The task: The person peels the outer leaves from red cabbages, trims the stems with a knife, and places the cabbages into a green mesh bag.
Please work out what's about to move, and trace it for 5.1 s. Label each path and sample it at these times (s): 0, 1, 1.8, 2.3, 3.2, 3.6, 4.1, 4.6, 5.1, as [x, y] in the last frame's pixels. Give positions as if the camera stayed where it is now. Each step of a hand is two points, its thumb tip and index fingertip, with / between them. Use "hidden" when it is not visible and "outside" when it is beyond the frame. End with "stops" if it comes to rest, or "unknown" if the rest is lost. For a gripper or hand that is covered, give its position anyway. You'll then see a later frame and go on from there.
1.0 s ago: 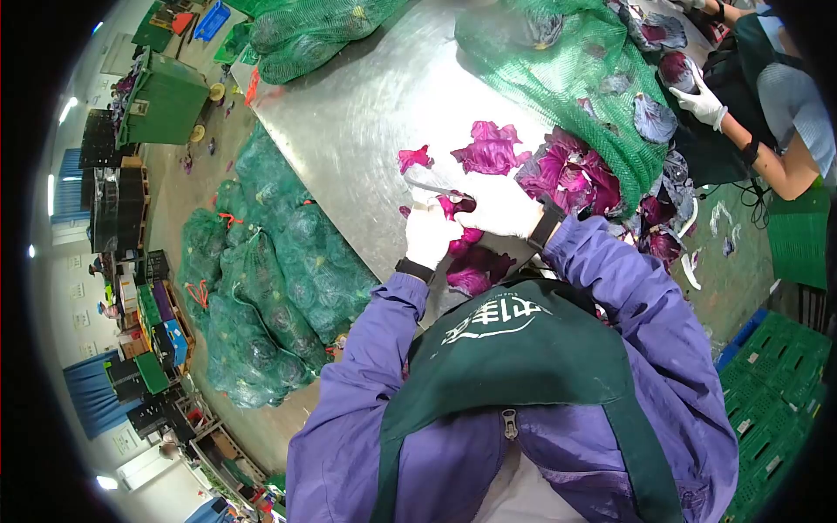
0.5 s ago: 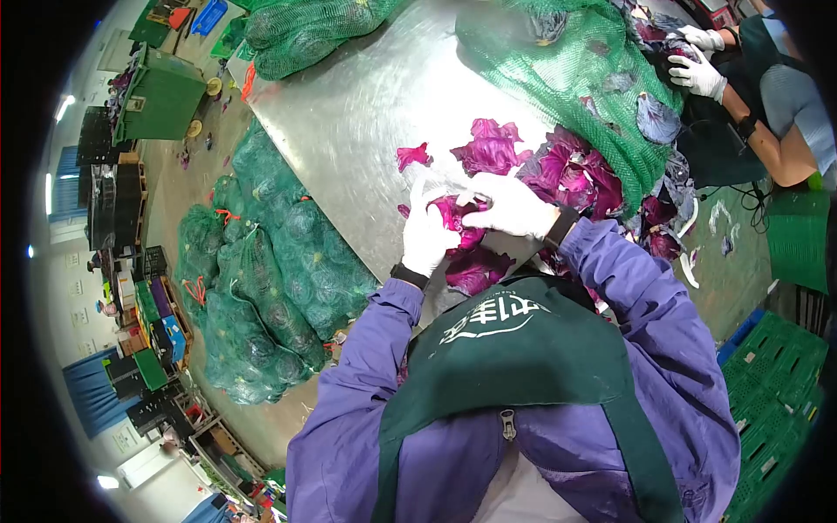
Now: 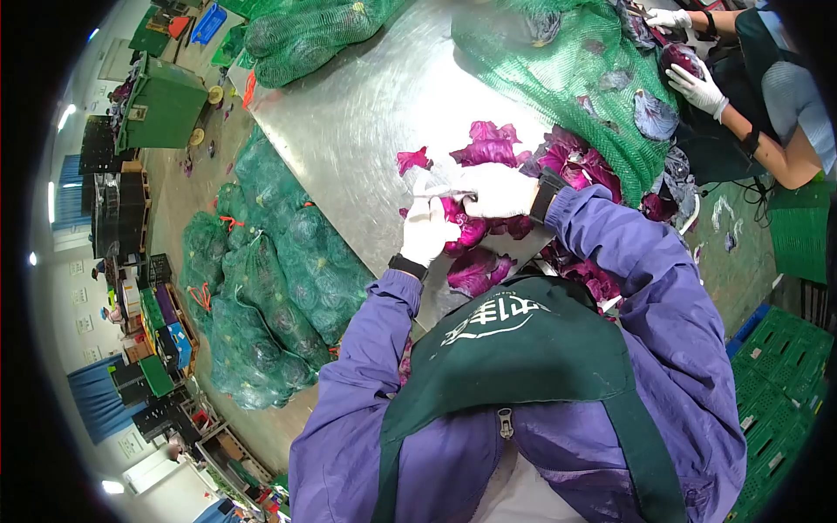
red cabbage: [458, 224] [457, 226] [443, 238] [423, 257] [424, 248] [429, 253] [435, 263] [440, 272] [451, 278]
curved steel knife: [442, 191] hidden hidden hidden hidden [457, 184] [445, 231] [459, 246] [481, 236]
left hand: [439, 201]/[428, 173] [440, 209]/[433, 180] [417, 231]/[425, 214] [434, 264]/[402, 233] [391, 255]/[401, 225] [376, 239]/[428, 226] [398, 240]/[426, 229] [401, 245]/[431, 237] [412, 247]/[451, 245]
right hand: [468, 203]/[456, 192] [497, 175]/[499, 168] [478, 197]/[479, 175] [501, 162]/[501, 151] [511, 162]/[509, 145] [446, 225]/[439, 213] [465, 261]/[445, 242] [469, 265]/[454, 246] [469, 254]/[464, 246]

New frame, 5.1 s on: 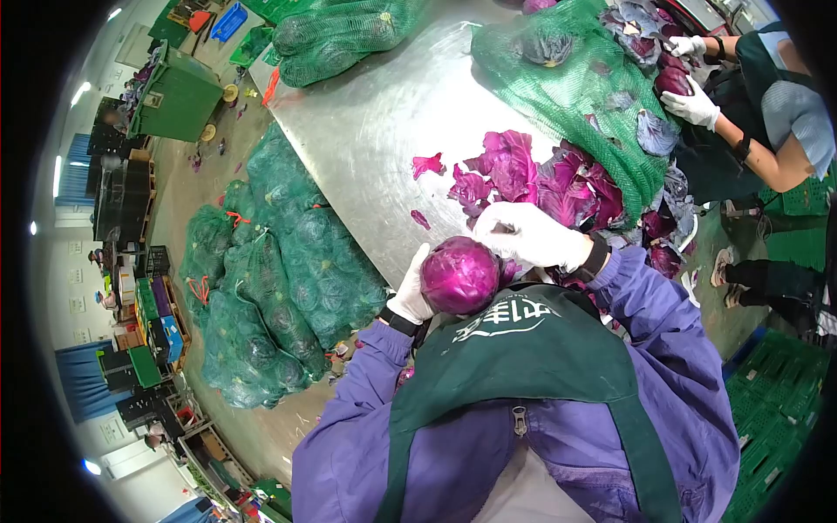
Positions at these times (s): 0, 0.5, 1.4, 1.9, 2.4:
red cabbage: [460, 275] [437, 269] [433, 254] [426, 202] [440, 54]
curved steel knife: [494, 229] [473, 226] [460, 233] [540, 197] [533, 189]
left hand: [425, 242]/[462, 244] [396, 241]/[441, 231] [433, 267]/[444, 238] [386, 201]/[415, 181] [410, 88]/[412, 93]
right hand: [483, 244]/[478, 238] [498, 248]/[487, 252] [473, 246]/[489, 279] [533, 223]/[537, 221] [533, 206]/[536, 196]

